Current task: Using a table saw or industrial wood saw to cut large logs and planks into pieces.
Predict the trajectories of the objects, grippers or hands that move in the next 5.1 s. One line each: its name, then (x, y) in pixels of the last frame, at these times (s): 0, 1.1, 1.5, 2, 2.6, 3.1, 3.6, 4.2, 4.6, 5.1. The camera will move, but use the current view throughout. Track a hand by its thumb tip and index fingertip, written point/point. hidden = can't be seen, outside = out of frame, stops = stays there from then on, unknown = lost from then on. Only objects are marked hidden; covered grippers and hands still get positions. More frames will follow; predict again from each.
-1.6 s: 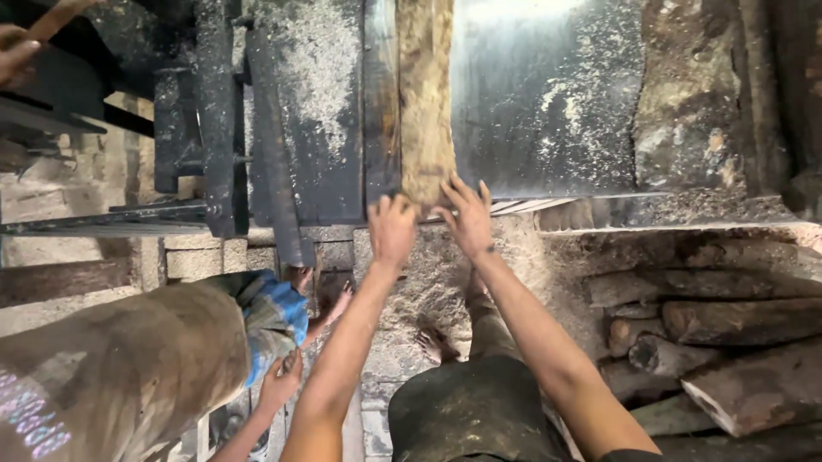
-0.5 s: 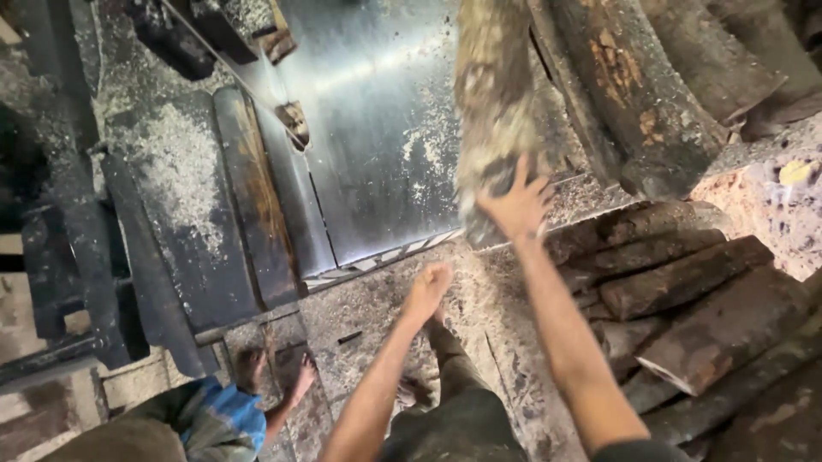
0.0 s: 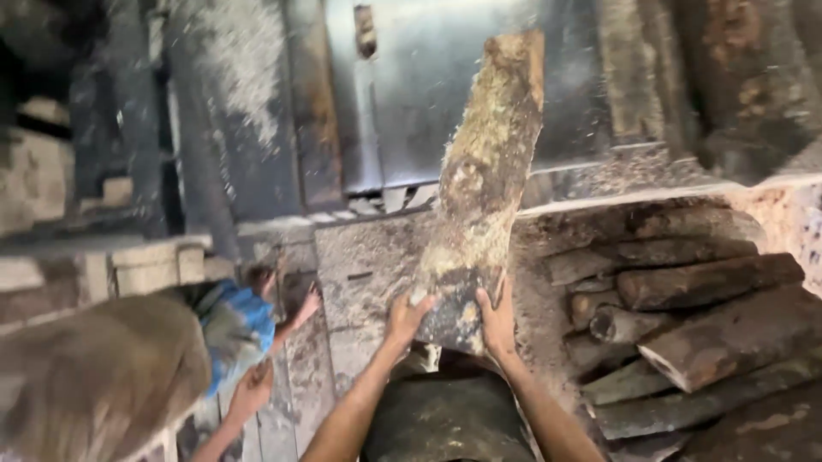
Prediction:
mottled bark-covered slab with a dark end: (485, 186) (383, 161) (366, 106) (370, 88) (354, 48) (354, 7) outside outside (490, 142) (474, 225)
left hand: (434, 301)/(421, 294) (403, 292)/(392, 282) (396, 221)/(389, 216) (404, 236)/(404, 237) (395, 201)/(390, 209) (387, 307)/(382, 301) (382, 306)/(382, 303) (383, 294)/(382, 291) (409, 261)/(413, 257) (427, 298)/(458, 304)
right hand: (479, 289)/(501, 268) (436, 263)/(455, 236) (428, 191)/(446, 167) (443, 177)/(448, 163) (436, 139)/(440, 125) (445, 80)/(444, 70) (480, 188)/(480, 170) (479, 193)/(482, 173) (509, 232)/(498, 231) (385, 327)/(414, 279)

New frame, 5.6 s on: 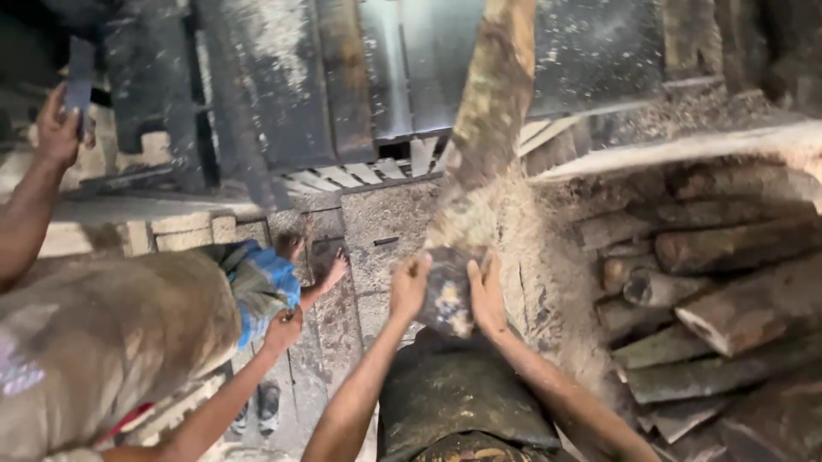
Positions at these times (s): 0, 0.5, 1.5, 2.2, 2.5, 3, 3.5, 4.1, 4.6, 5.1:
mottled bark-covered slab with a dark end: (484, 160) (370, 141) (363, 56) outside outside outside outside hidden hidden hidden
round log with orange bark patches: (786, 51) (786, 51) (786, 51) (786, 51) (786, 51) outside outside (590, 115) (444, 132) (368, 86)
left hand: (429, 259)/(428, 269) (398, 266)/(383, 249) (391, 232)/(379, 204) (375, 131)/(375, 119) (408, 184)/(405, 172) (530, 210)/(532, 194) (733, 89)/(677, 74) (479, 244)/(473, 229) (457, 217)/(441, 206) (376, 168)/(359, 178)
right hand: (472, 263)/(493, 249) (423, 237)/(442, 217) (410, 223)/(419, 186) (393, 126)/(418, 94) (453, 170)/(462, 151) outside (802, 72)/(804, 79) (525, 254)/(544, 223) (507, 204)/(498, 193) (471, 170)/(479, 138)

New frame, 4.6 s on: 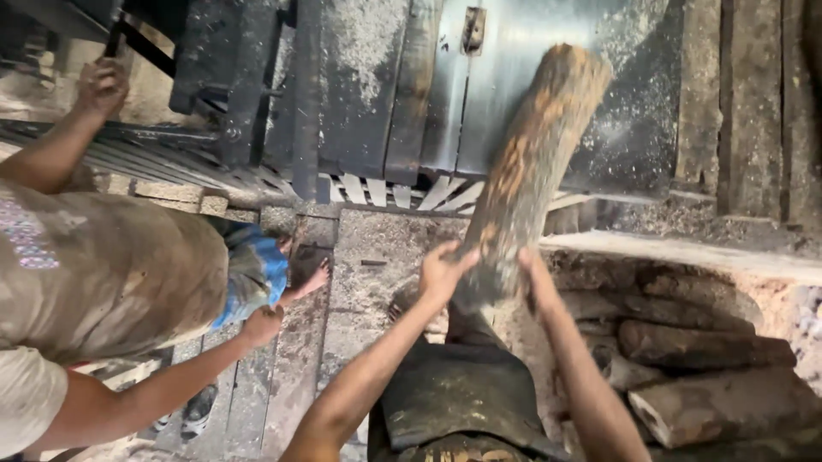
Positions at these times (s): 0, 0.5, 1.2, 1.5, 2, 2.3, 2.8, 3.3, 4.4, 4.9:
round log with orange bark patches: (530, 173) (510, 129) (505, 124) (502, 132) (500, 140) (485, 177) (463, 163) (464, 196) (467, 170) (458, 181)
dark spacer board with an orange streak: (415, 83) (415, 83) (333, 162) (305, 97) (318, 89) stops
left hand: (475, 257)/(458, 244) (403, 198)/(381, 204) (328, 274)/(344, 260) (314, 205)/(316, 206) (459, 225)/(441, 215) (448, 283)/(434, 260) (439, 268)/(418, 251) (441, 303)/(420, 281) (444, 278)/(422, 255) (445, 269)/(424, 247)
right hand: (523, 253)/(512, 244) (497, 217)/(505, 192) (498, 211)/(503, 188) (497, 213)/(504, 192) (493, 214)/(508, 190) (480, 266)/(495, 232) (468, 246)/(482, 218) (462, 286)/(489, 248) (463, 256)/(486, 221) (463, 249)/(487, 215)

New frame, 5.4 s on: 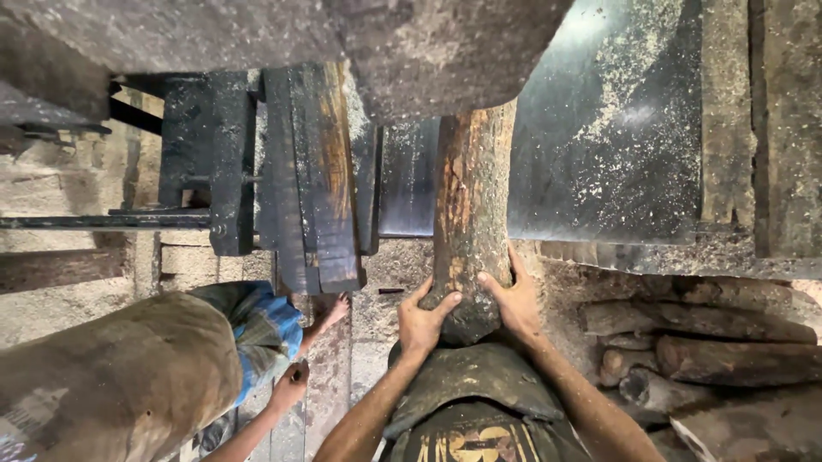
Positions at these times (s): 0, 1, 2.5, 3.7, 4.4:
round log with orange bark patches: (473, 205) (476, 155) (476, 179) (480, 153) (482, 103)
left hand: (460, 297)/(437, 275) (461, 248)/(435, 230) (452, 224)/(436, 223) (433, 190)/(424, 179) (419, 269)/(407, 240)
right hand: (479, 277)/(506, 238) (481, 226)/(504, 194) (518, 197)/(512, 196) (527, 159)/(514, 156) (539, 133)/(524, 129)

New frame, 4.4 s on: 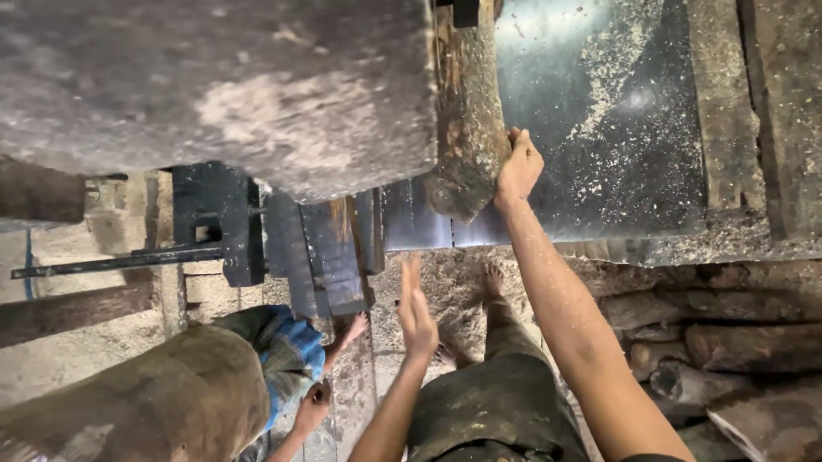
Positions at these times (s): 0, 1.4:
round log with orange bark patches: (465, 109) (495, 26)
left hand: (416, 289)/(403, 260) (400, 359)/(391, 321)
right hand: (525, 132)/(511, 129) (588, 76)/(585, 67)

